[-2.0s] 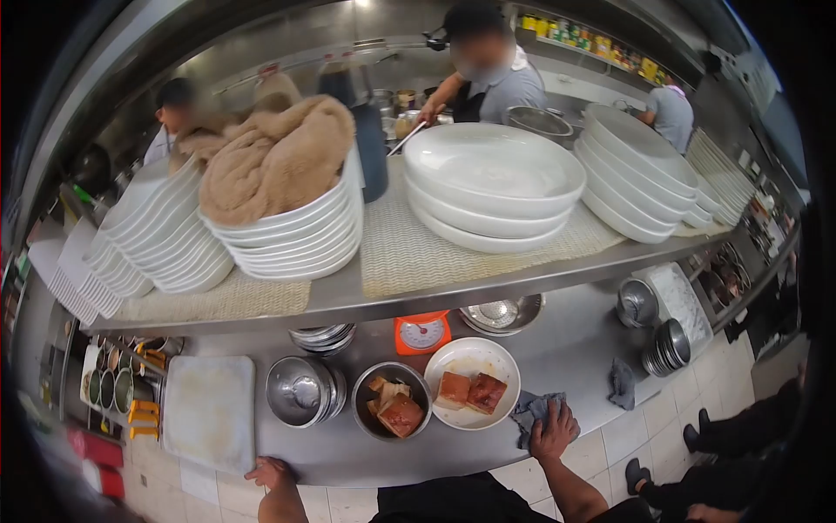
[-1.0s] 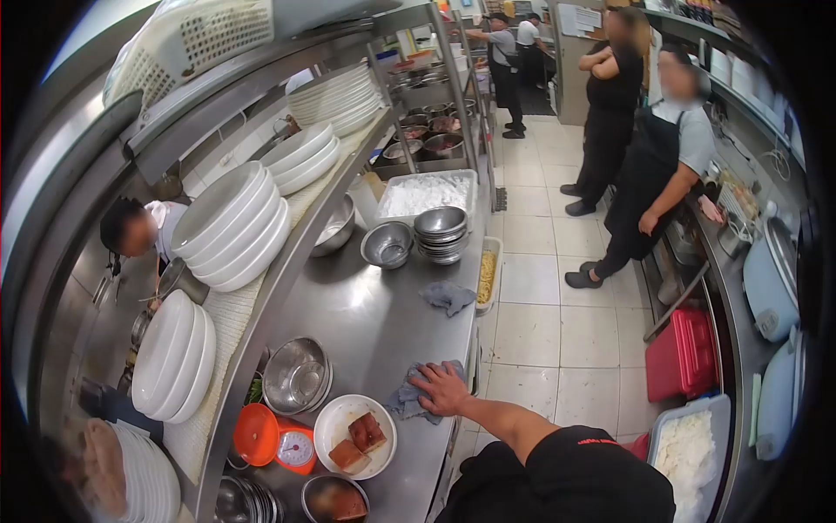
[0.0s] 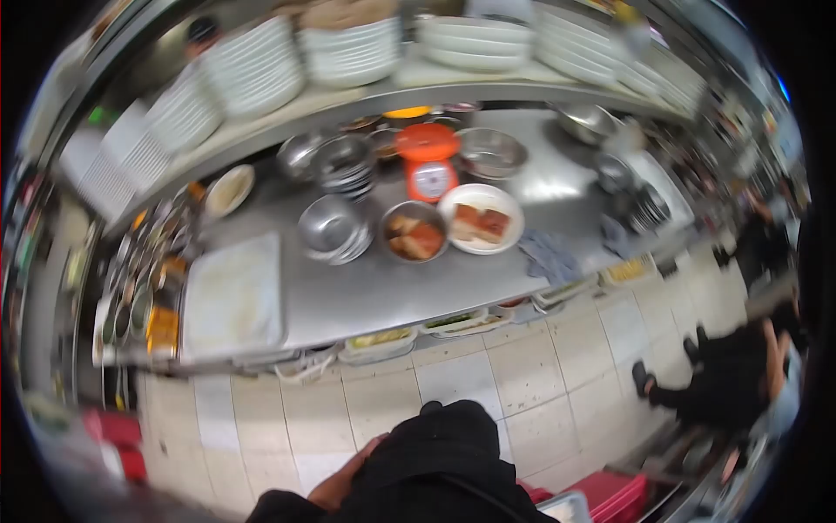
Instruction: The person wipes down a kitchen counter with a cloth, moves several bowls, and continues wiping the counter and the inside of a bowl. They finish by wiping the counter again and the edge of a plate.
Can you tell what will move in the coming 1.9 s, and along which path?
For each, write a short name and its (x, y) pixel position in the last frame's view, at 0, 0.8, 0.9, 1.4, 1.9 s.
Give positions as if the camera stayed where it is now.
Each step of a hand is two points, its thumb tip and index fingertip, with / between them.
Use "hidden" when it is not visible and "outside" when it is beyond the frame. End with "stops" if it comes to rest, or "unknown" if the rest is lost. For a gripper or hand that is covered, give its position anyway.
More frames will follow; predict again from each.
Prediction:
left hand: (385, 440)/(389, 431) (373, 496)/(373, 492) (359, 496)/(356, 495) (281, 434)/(289, 438) (286, 435)/(292, 438)
right hand: (484, 492)/(483, 491) (480, 466)/(480, 461) (471, 469)/(472, 465) (393, 410)/(396, 408) (413, 439)/(414, 433)

